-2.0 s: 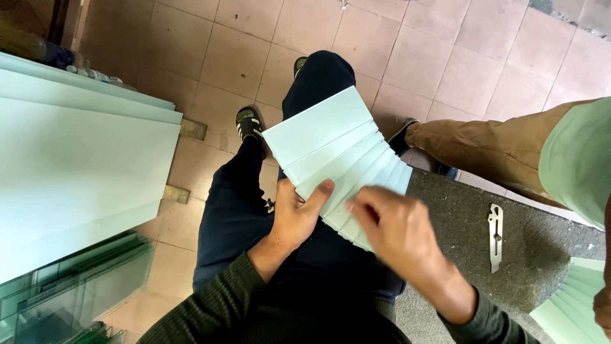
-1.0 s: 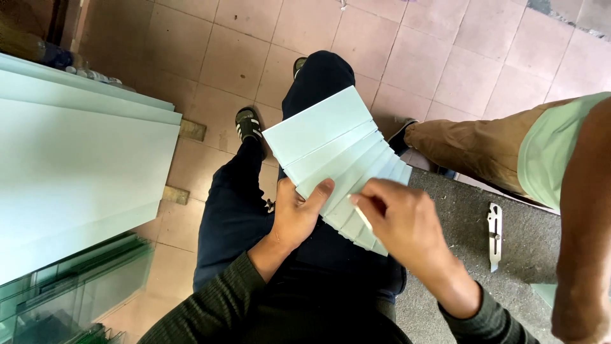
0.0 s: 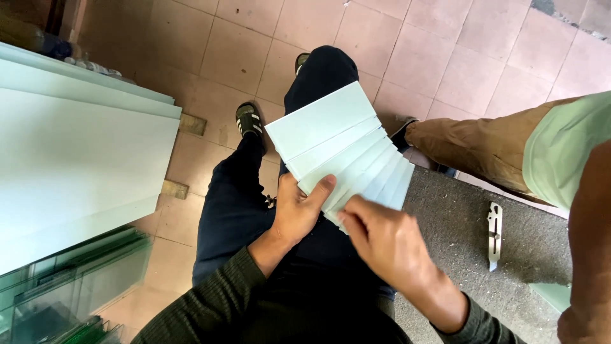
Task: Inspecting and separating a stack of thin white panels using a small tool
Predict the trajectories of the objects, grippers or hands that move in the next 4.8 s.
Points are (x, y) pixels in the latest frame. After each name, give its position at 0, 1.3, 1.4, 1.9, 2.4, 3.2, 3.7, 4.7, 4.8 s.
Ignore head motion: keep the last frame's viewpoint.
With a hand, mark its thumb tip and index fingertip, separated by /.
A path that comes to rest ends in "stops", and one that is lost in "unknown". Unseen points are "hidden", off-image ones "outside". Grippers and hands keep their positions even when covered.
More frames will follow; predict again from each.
fanned stack of white panels: (342, 161) (341, 161) (341, 161) (341, 159) (340, 158) (341, 157) (338, 157) (338, 171) (333, 170)
thin metal cutter blade: (346, 230) hidden hidden hidden (345, 226) (351, 251) (334, 251) (363, 262) (374, 256)
left hand: (330, 176)/(329, 185) (330, 176)/(330, 184) (330, 176)/(330, 182) (329, 177)/(330, 181) (333, 175)/(331, 178) (331, 176)/(332, 172) (331, 178)/(330, 185) (319, 194)/(312, 175) (318, 200)/(311, 173)
right hand: (343, 214)/(356, 221) (342, 209)/(355, 217) (341, 213)/(353, 221) (343, 209)/(355, 218) (347, 211)/(356, 224) (347, 216)/(359, 231) (345, 214)/(355, 233) (363, 223)/(370, 247) (373, 222)/(382, 247)

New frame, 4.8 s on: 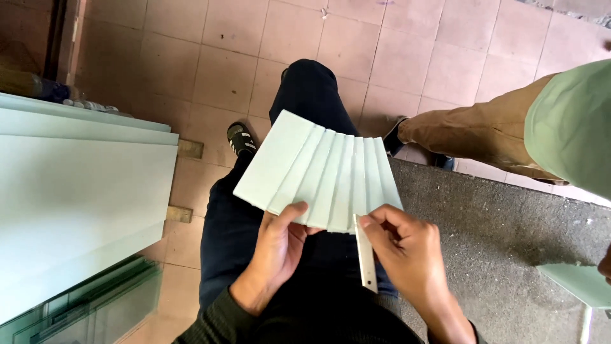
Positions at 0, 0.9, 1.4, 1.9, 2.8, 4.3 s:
thin metal cutter blade: (366, 253) (361, 240) (365, 240) (379, 236) (359, 251) (359, 255)
left hand: (307, 206)/(299, 181) (324, 216)/(330, 213) (324, 218)/(329, 225) (320, 214)/(313, 200) (322, 212)/(328, 212) (321, 209)/(322, 194)
right hand: (361, 221)/(373, 244) (364, 228)/(368, 239) (363, 226)/(374, 245) (379, 222)/(382, 230) (357, 224)/(368, 240) (356, 226)/(366, 247)

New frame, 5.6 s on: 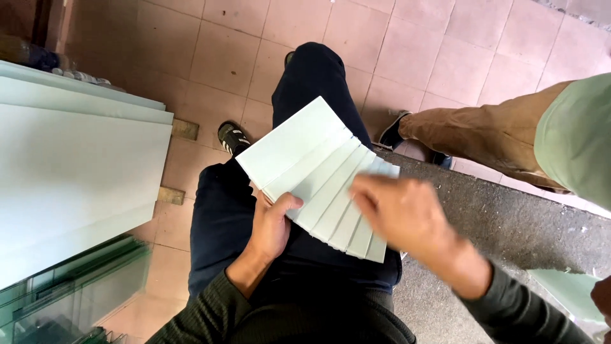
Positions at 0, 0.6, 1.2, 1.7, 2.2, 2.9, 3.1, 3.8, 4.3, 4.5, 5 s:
thin metal cutter blade: hidden hidden hidden hidden (393, 207) (394, 147) (388, 148) (380, 149) (380, 144) (379, 145) hidden
left hand: (290, 200)/(287, 170) (299, 202)/(297, 171) stops
right hand: (358, 192)/(357, 202) (339, 205)/(341, 215) (375, 174)/(374, 192) (373, 184)/(371, 191) (389, 162)/(386, 177) (400, 158)/(405, 166) (396, 154)/(402, 162) (385, 153)/(390, 165) (384, 150)/(393, 165) (383, 151)/(393, 167) (382, 150)/(392, 171)

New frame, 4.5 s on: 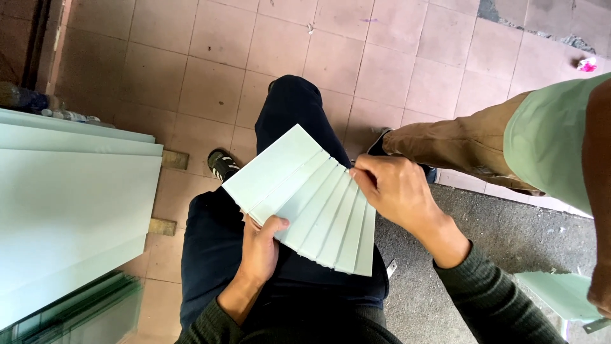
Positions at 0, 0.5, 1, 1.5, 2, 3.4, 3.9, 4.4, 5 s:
right hand: (358, 169)/(368, 184) (357, 169)/(368, 187) (357, 168)/(365, 185) (357, 169)/(365, 186) (352, 190)/(359, 213) (324, 217)/(329, 228) (320, 256)/(328, 266) (347, 189)/(359, 203) (370, 169)/(365, 175)

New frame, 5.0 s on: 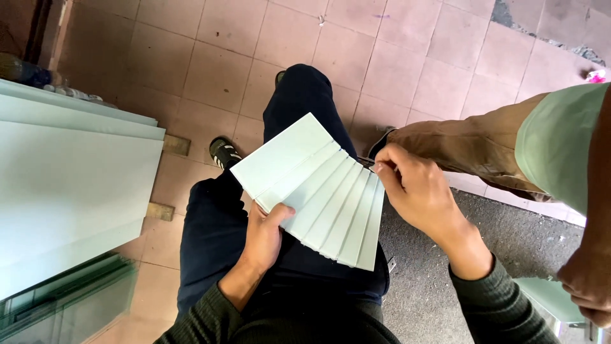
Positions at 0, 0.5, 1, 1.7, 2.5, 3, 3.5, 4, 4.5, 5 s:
thin metal cutter blade: (371, 162) (376, 175) (371, 182) (363, 193) (360, 187) (365, 182) (365, 182) (370, 178) (370, 175) (368, 173)
left hand: (292, 209)/(285, 182) (293, 208)/(285, 180) (290, 210)/(286, 180) (289, 210)/(286, 179) (289, 210)/(282, 180) (291, 211)/(284, 179) (291, 213)/(287, 182) (293, 213)/(290, 181) (295, 211)/(295, 181) (293, 211)/(297, 189)
right hand: (380, 164)/(375, 170) (378, 178)/(364, 169) (415, 153)/(410, 168) (366, 196)/(359, 193) (372, 192)/(369, 200) (375, 185)/(365, 191) (377, 186)/(366, 193) (380, 181)/(371, 189) (382, 181)/(374, 190) (389, 183)/(368, 180)

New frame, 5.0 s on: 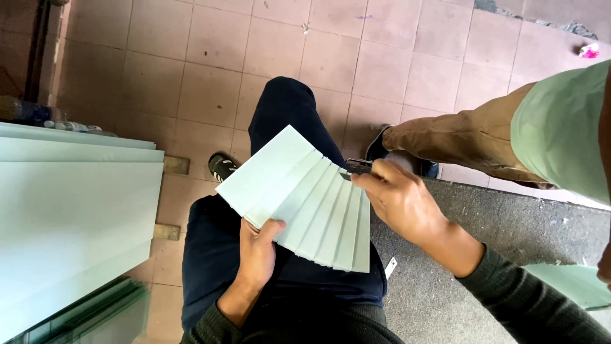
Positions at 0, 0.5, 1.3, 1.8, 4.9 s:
fanned stack of white panels: (299, 203) (298, 202) (299, 202) (301, 203) (279, 169)
thin metal cutter blade: (352, 178) (355, 175) (351, 186) (365, 165) hidden
left hand: (282, 222)/(285, 200) (282, 223)/(284, 199) (283, 222)/(282, 201) (282, 222)/(284, 199) (244, 202)/(241, 190)
right hand: (374, 185)/(353, 184) (378, 182)/(360, 184) (367, 189)/(354, 188) (381, 172)/(372, 171) unknown

